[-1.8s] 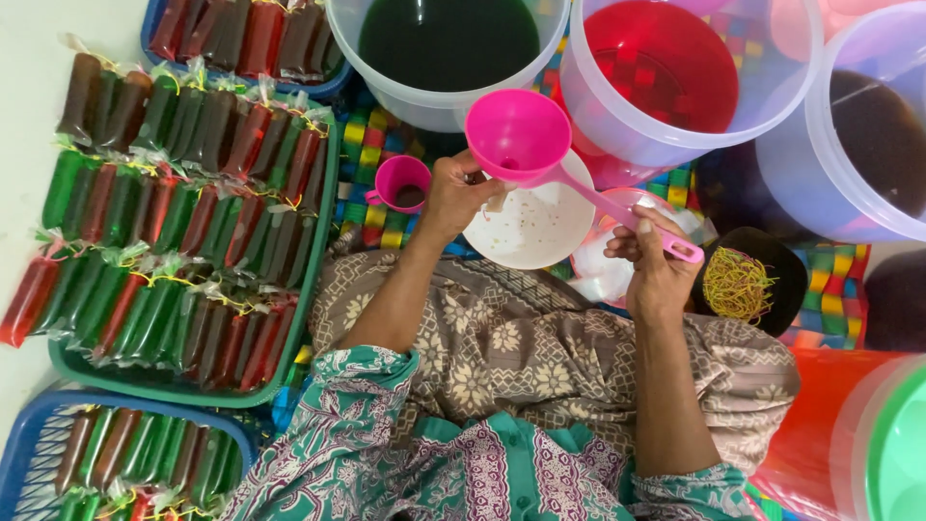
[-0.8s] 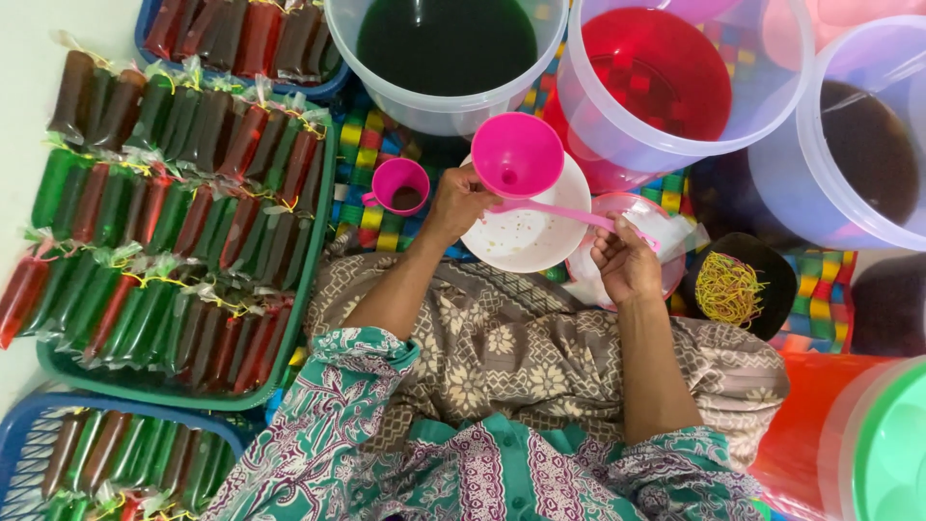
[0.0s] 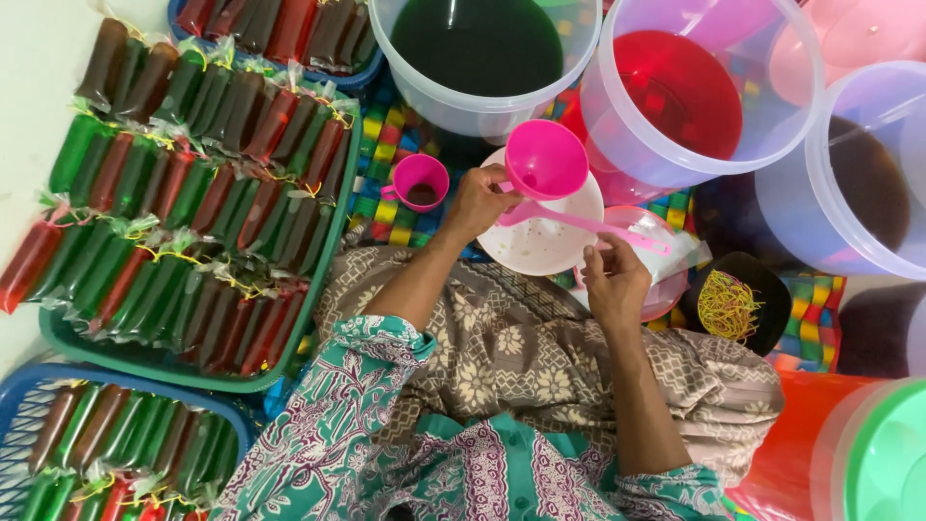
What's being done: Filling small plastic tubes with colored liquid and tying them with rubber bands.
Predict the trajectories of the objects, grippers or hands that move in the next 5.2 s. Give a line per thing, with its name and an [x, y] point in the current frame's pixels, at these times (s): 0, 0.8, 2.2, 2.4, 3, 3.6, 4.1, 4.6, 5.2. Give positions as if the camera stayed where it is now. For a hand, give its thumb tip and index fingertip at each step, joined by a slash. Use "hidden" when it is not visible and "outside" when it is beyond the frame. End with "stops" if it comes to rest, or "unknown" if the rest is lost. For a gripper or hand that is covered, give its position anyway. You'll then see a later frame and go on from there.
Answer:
pink plastic funnel: [546, 161] [550, 164] [573, 151] [575, 153] [575, 131] [467, 131] [426, 163] [427, 165] [449, 170]
plastic tube of brown liquid: hidden hidden hidden hidden [504, 178] [388, 155] [364, 154] [367, 153] [474, 149]
left hand: [528, 196]/[528, 180] [533, 194]/[529, 184] [528, 185]/[529, 179] [529, 182]/[529, 177] [514, 161]/[515, 154] [400, 134]/[398, 128] [373, 139]/[373, 135] [375, 132]/[373, 127] [463, 134]/[463, 131]
right hand: [590, 249]/[599, 237] [553, 203]/[561, 198] [572, 197]/[581, 194] [571, 198]/[580, 196] [572, 184]/[581, 180] [477, 182]/[485, 173] [438, 200]/[441, 198] [443, 208]/[446, 191] [490, 150]/[492, 129]

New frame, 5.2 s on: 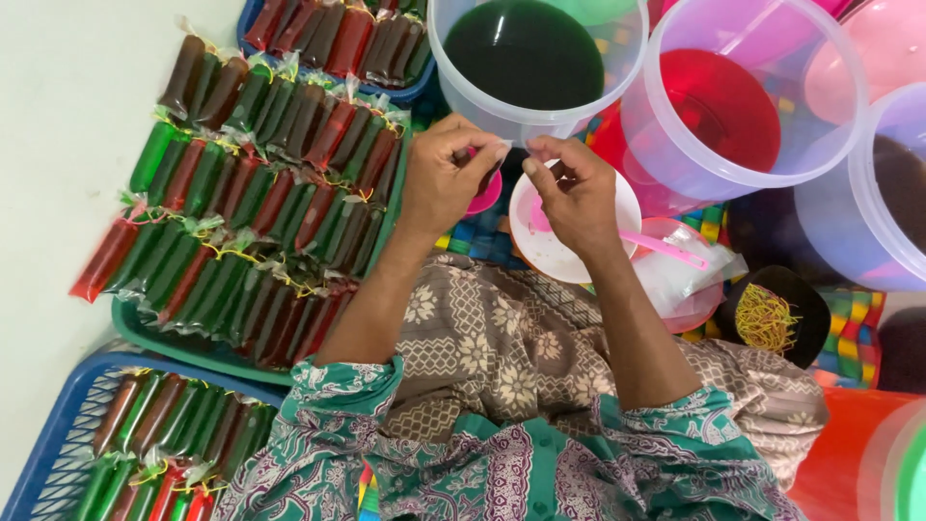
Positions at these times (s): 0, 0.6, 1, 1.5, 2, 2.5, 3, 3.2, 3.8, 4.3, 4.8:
plastic tube of brown liquid: [514, 162] [605, 218] [620, 233] [594, 246] [588, 244] [593, 245] stops
left hand: [505, 148]/[506, 145] [605, 220]/[610, 213] [617, 228]/[625, 220] [593, 239]/[598, 232] [588, 243]/[591, 232] [594, 237]/[597, 234] [602, 229]/[602, 232] [602, 231]/[602, 234] [586, 217]/[601, 203] [586, 222]/[602, 201] [590, 245]/[604, 223]
right hand: [528, 164]/[531, 144] [624, 204]/[622, 208] [642, 224]/[638, 224] [604, 241]/[602, 236] [595, 237]/[593, 238] [599, 236]/[598, 236] [601, 236]/[601, 235] [599, 237]/[599, 235] [584, 242]/[593, 235] [594, 241]/[596, 237] [612, 236]/[609, 237]

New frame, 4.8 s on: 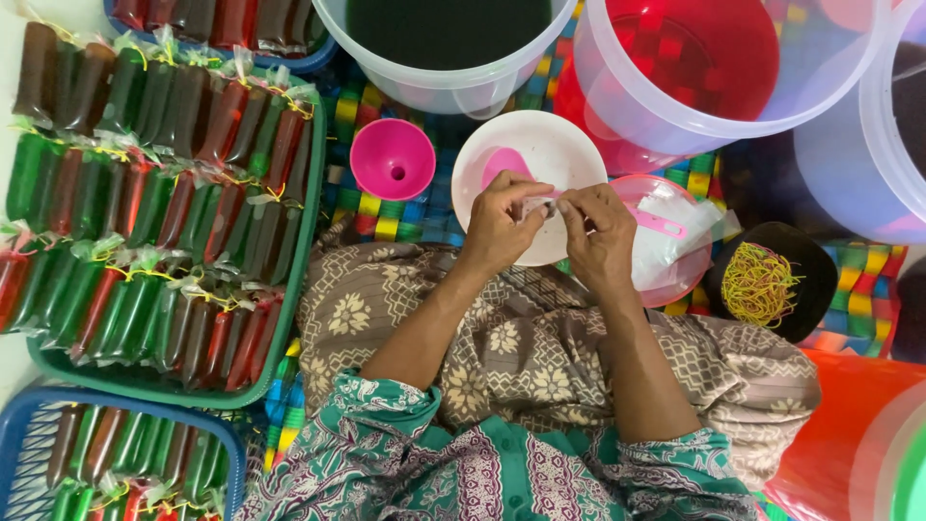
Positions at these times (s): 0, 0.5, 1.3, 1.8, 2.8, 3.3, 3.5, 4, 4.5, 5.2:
plastic tube of brown liquid: [547, 210] [559, 210] [558, 210] [558, 210] [534, 233] [535, 213] [536, 216] [536, 206] stops
left hand: [541, 211]/[553, 185] [565, 221]/[569, 206] [568, 222]/[569, 191] [567, 218]/[572, 209] [544, 201]/[544, 200] [529, 187]/[526, 184] [531, 188]/[526, 188] [512, 184]/[509, 183] [504, 179]/[503, 181] [508, 177]/[506, 178]
right hand: [560, 200]/[558, 201] [571, 200]/[562, 200] [568, 199]/[561, 196] [567, 201]/[561, 201] [526, 229]/[526, 218] [525, 216]/[544, 211] [515, 233]/[527, 224] [537, 226]/[546, 204] [551, 213]/[552, 209] [558, 206]/[559, 201]

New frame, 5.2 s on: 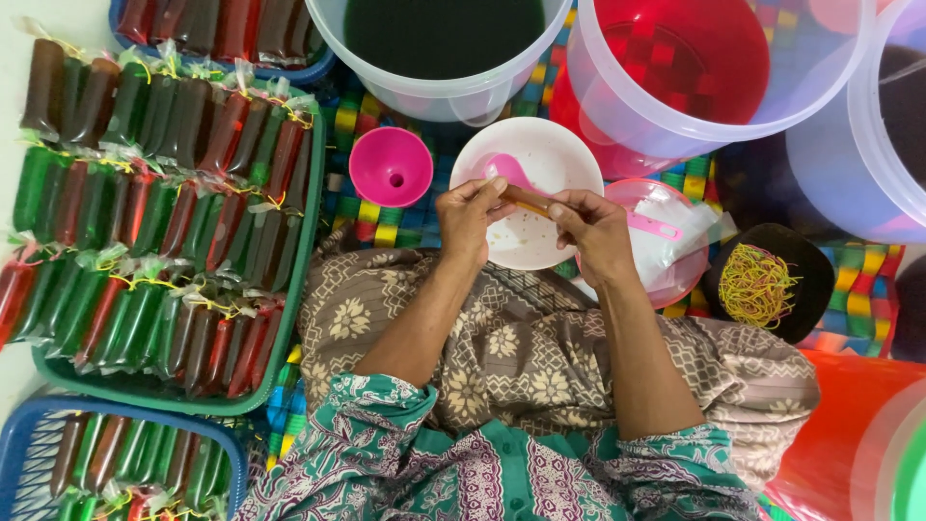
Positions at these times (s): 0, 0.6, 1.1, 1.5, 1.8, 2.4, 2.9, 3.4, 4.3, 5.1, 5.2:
right hand: [552, 208]/[554, 203] [561, 199]/[555, 214] [573, 195]/[561, 188] [562, 201]/[557, 214] [547, 217]/[560, 198] [559, 200]/[555, 220] [574, 190]/[560, 192] [557, 205]/[558, 197] [554, 206]/[551, 212] [567, 198]/[553, 218] [560, 204]/[554, 212]

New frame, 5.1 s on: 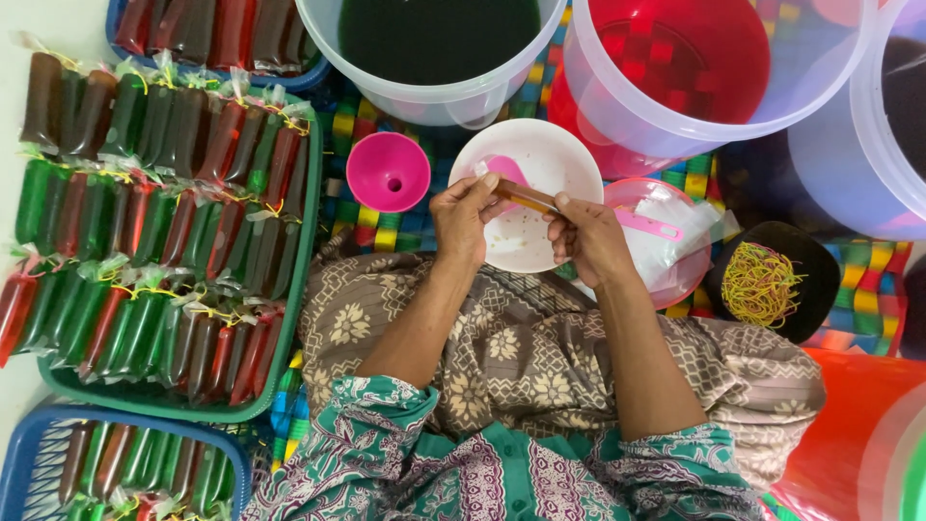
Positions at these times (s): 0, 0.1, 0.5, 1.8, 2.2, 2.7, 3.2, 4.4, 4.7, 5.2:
right hand: [564, 196]/[550, 216] [557, 202]/[552, 211] [541, 215]/[555, 190] [568, 190]/[549, 213] [546, 209]/[551, 193] [589, 182]/[552, 204] [545, 211]/[554, 196] [539, 219]/[546, 200] [541, 218]/[551, 199] [536, 225]/[547, 201]

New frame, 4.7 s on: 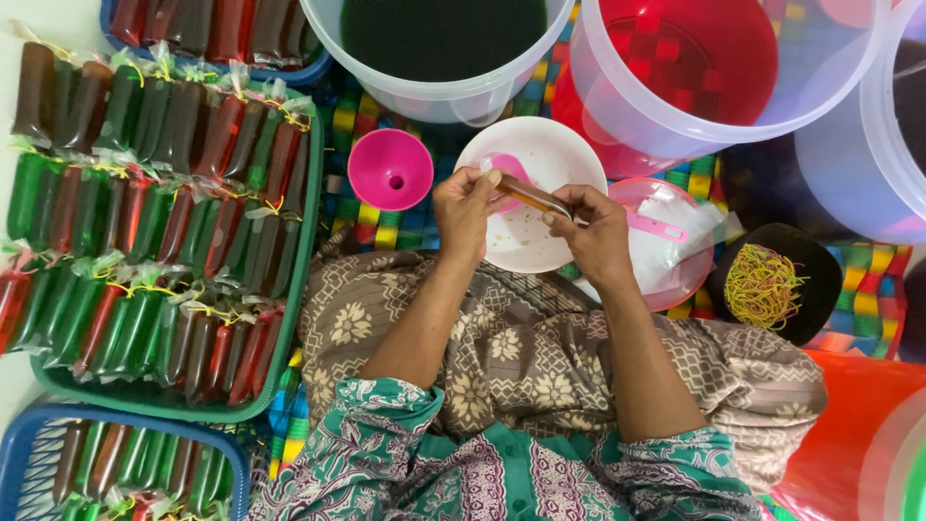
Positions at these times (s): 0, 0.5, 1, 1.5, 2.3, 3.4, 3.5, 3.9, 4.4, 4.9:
plastic tube of brown liquid: [532, 197] [535, 199] [532, 202] [541, 205] [585, 225] [634, 256] [634, 255] [637, 256] [662, 256] [700, 253]
yellow rubber band: hidden hidden hidden hidden hidden hidden hidden [755, 246] [755, 256] [740, 230]
left hand: [493, 173]/[494, 178] [504, 175]/[505, 179] [503, 181]/[506, 184] [507, 190]/[508, 195] [553, 204]/[553, 209] [611, 231]/[611, 237] [610, 232]/[611, 237] [614, 233]/[613, 237] [641, 234]/[640, 236] [693, 231]/[694, 227]
right hand: [543, 218]/[553, 198] [537, 225]/[548, 200] [636, 231]/[622, 223] [668, 228]/[664, 217] [699, 229]/[694, 228] [748, 266]/[744, 278] [749, 263]/[744, 277] [756, 254]/[752, 247] [764, 250]/[770, 250] [752, 224]/[759, 220]

